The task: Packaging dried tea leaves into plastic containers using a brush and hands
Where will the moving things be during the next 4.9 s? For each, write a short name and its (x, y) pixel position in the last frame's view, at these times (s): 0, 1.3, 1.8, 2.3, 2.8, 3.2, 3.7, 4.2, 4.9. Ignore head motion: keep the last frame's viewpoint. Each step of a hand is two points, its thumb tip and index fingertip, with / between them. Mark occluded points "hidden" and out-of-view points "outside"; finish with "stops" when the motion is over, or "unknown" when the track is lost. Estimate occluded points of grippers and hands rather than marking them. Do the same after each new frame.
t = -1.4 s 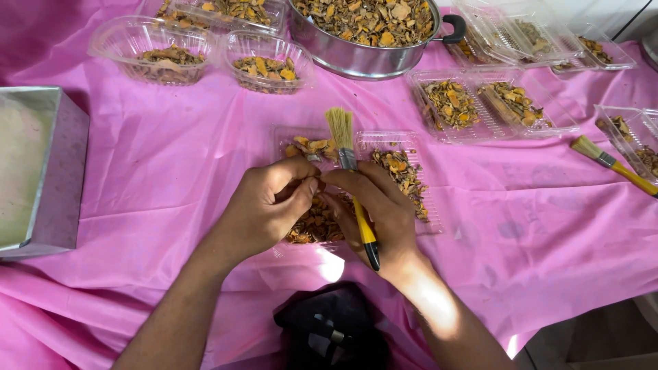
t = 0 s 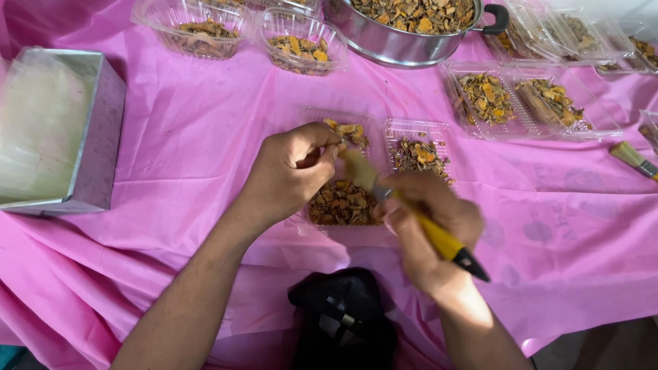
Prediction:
yellow-handled paintbrush: (409, 213) (422, 171) (410, 216) (421, 210) (401, 220) (381, 171) (363, 106) (392, 172) (402, 160)
small tan dried leaf piece: (340, 150) (351, 169) (347, 164) (343, 158) (340, 161) (343, 159) hidden hidden hidden
left hand: (332, 155)/(343, 154) (343, 171)/(356, 170) (330, 166)/(324, 172) (336, 160)/(329, 172) (340, 160)/(328, 176) (335, 162)/(331, 175) (310, 151)/(317, 138) (308, 157)/(316, 145) (344, 169)/(354, 171)
right hand: (390, 198)/(381, 184) (402, 173)/(397, 153) (404, 209)/(403, 188) (401, 205)/(396, 183) (391, 215)/(375, 197) (355, 170)/(353, 152) (346, 114)/(336, 111) (368, 202)/(357, 195) (365, 182)/(362, 174)

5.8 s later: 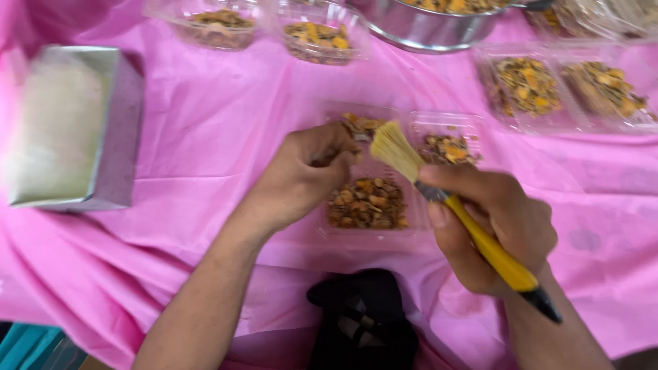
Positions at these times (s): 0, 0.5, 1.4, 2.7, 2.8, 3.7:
yellow-handled paintbrush: (461, 216) (465, 220) (470, 221) (418, 181) (419, 179) (441, 223)
small orange dried leaf piece: (356, 157) (365, 155) (365, 160) (382, 163) (381, 162) (368, 157)
left hand: (348, 163)/(344, 170) (357, 157)/(345, 165) (354, 162)/(349, 172) (375, 167)/(375, 177) (374, 169)/(377, 175) (365, 158)/(370, 172)
right hand: (437, 204)/(428, 176) (430, 201)/(422, 181) (425, 201)/(415, 179) (402, 186)/(390, 173) (401, 185)/(390, 172) (422, 213)/(409, 192)

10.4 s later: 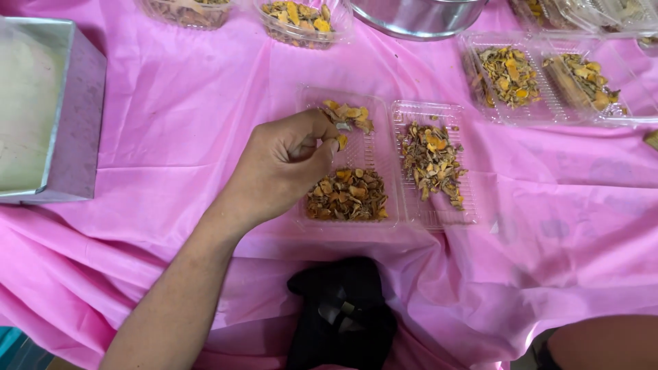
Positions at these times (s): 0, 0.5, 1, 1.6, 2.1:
yellow-handled paintbrush: hidden (442, 202) (447, 203) (411, 217) (384, 175)
left hand: (334, 144)/(326, 160) (339, 154)/(339, 168) (339, 151)/(347, 157) (326, 138)/(304, 160) (336, 154)/(331, 174)

